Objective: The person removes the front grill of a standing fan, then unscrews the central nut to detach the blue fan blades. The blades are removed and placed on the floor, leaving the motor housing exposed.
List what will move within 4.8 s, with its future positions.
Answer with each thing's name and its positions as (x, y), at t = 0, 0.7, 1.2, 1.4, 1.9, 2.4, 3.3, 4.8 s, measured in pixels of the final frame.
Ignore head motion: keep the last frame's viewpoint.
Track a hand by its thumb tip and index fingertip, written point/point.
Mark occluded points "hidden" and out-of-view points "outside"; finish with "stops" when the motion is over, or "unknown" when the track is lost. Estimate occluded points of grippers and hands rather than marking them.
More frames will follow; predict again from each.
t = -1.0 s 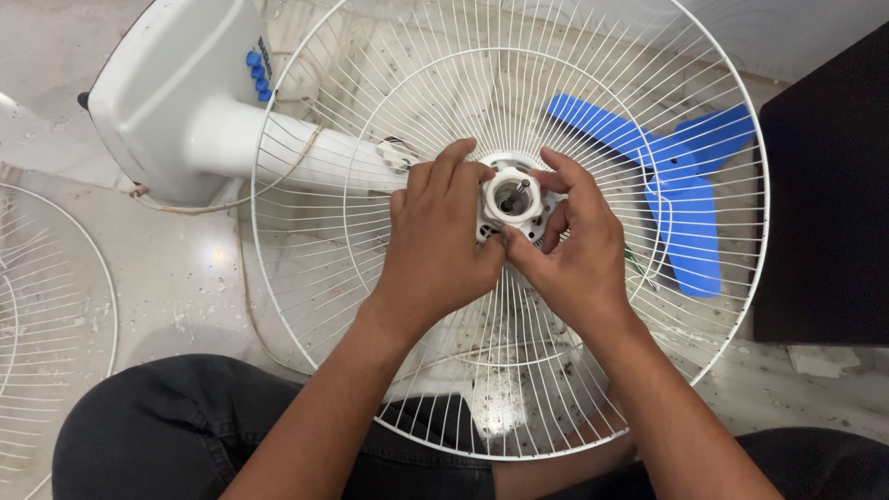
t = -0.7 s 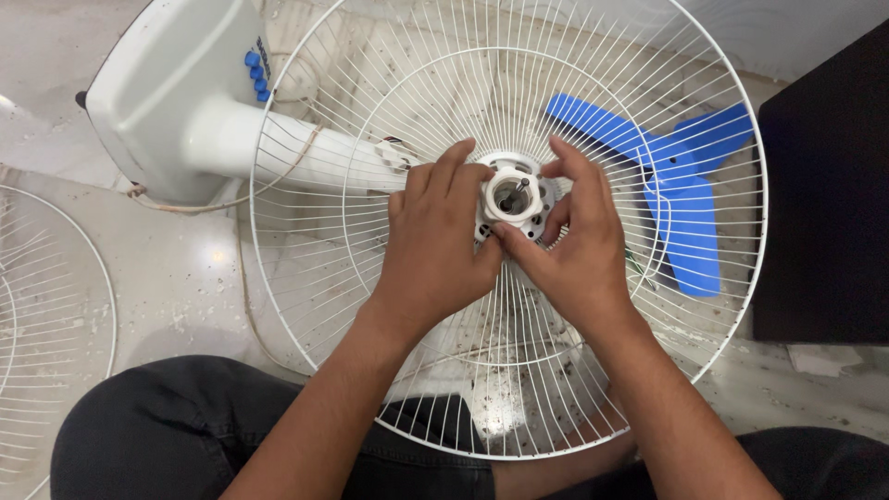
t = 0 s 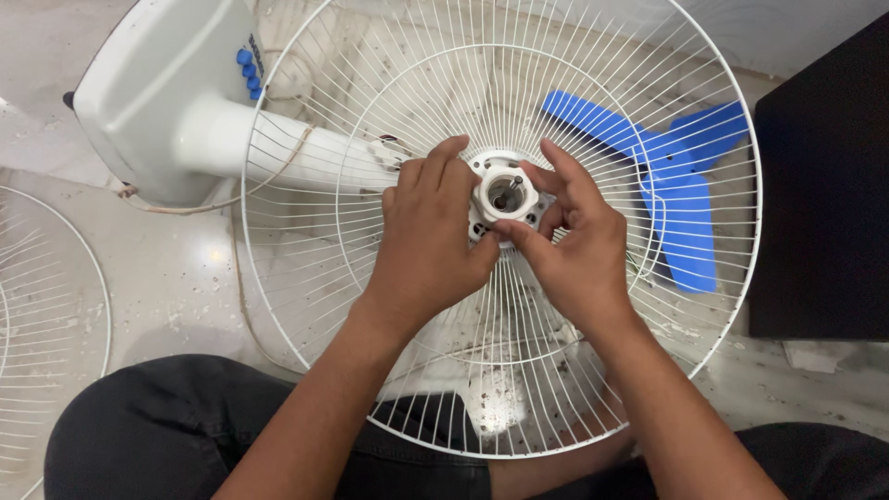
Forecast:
left hand: (494, 239)/(473, 184) (485, 239)/(493, 162) (484, 229)/(481, 179) (484, 231)/(492, 153) (480, 231)/(494, 162) (482, 232)/(488, 168) stops

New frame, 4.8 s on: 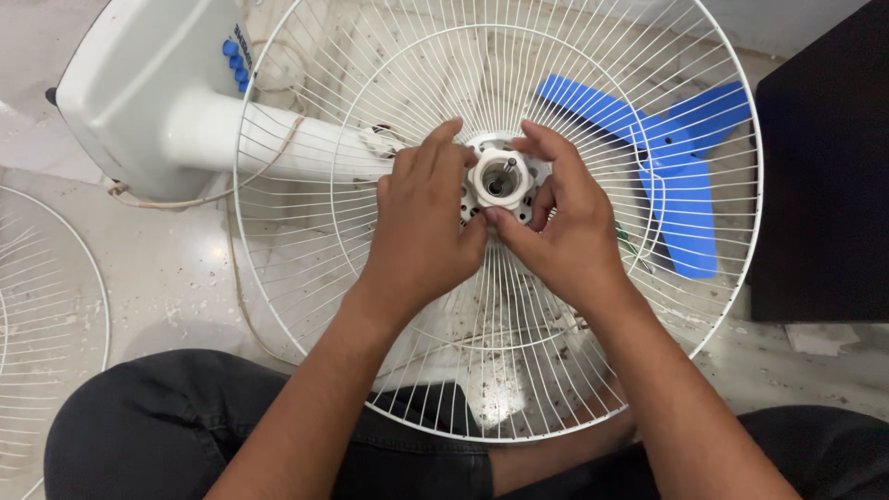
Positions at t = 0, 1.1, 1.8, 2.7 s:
left hand: (484, 219)/(474, 154) (473, 211)/(467, 161) stops

